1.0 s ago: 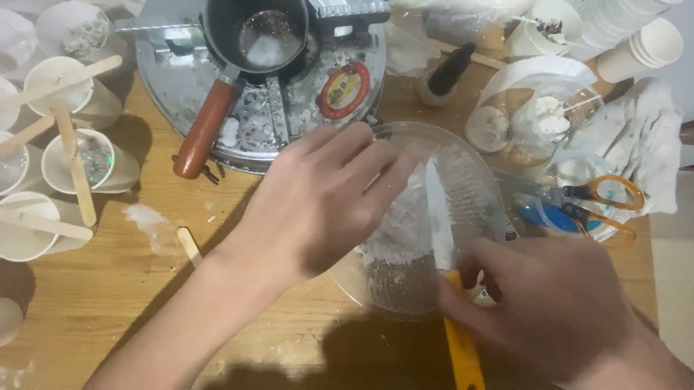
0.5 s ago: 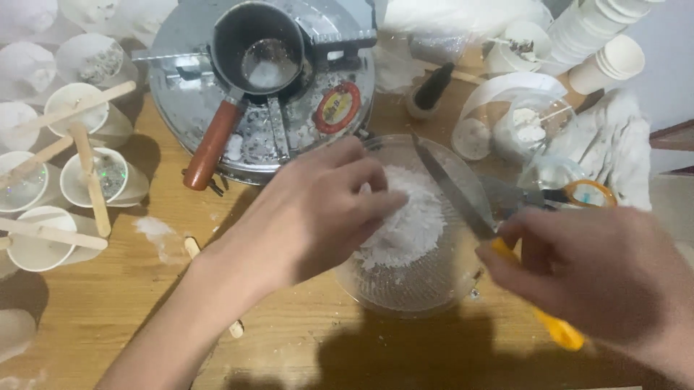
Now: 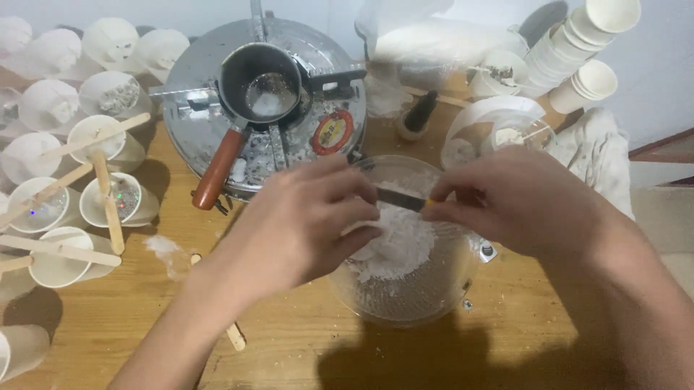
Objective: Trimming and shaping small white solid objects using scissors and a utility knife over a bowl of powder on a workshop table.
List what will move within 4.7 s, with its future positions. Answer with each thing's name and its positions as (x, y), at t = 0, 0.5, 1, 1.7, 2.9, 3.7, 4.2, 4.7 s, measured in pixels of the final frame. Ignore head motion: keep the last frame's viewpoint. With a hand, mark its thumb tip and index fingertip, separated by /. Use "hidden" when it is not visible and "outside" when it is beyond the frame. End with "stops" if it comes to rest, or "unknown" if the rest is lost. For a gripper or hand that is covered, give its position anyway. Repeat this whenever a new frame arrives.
yellow-handled utility knife: (432, 206) (418, 201) stops
orange-handled scissors: (537, 215) (537, 215) (537, 215) (537, 215) (537, 215) (572, 232) (583, 220) (534, 265)
small white wax piece: hidden hidden (410, 259) (415, 245) (430, 231) (414, 172) (415, 191) (387, 162)
left hand: (384, 227)/(372, 229) (372, 169)/(365, 155) (393, 193)/(387, 170) (420, 255)/(408, 241) (431, 242)/(440, 209) (411, 176)/(426, 166) (402, 179)/(420, 199) (369, 136)/(408, 142)
right hand: (427, 215)/(441, 212) (407, 263)/(443, 268) (399, 261)/(419, 257) (419, 253)/(432, 242) (447, 229)/(438, 220) (570, 251)/(558, 210) (599, 237)/(597, 210) unknown

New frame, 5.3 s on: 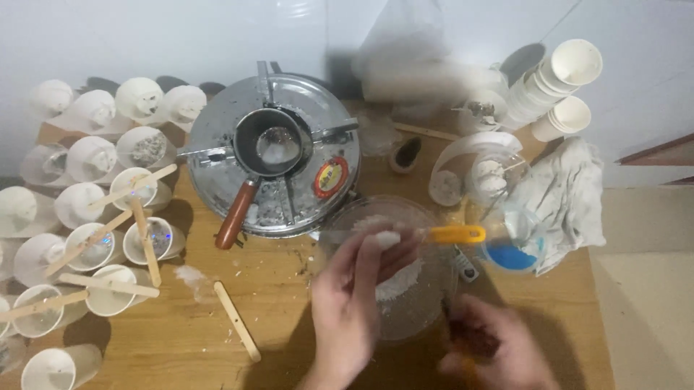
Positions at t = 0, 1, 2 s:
orange-handled scissors: (457, 334) (412, 345) (405, 356)
small white wax piece: (387, 239) (381, 277) (383, 274)
left hand: (373, 243)/(399, 236) (371, 279)/(376, 277) (371, 273)/(370, 297)
right hand: (438, 364)/(443, 326) outside/(435, 381) outside

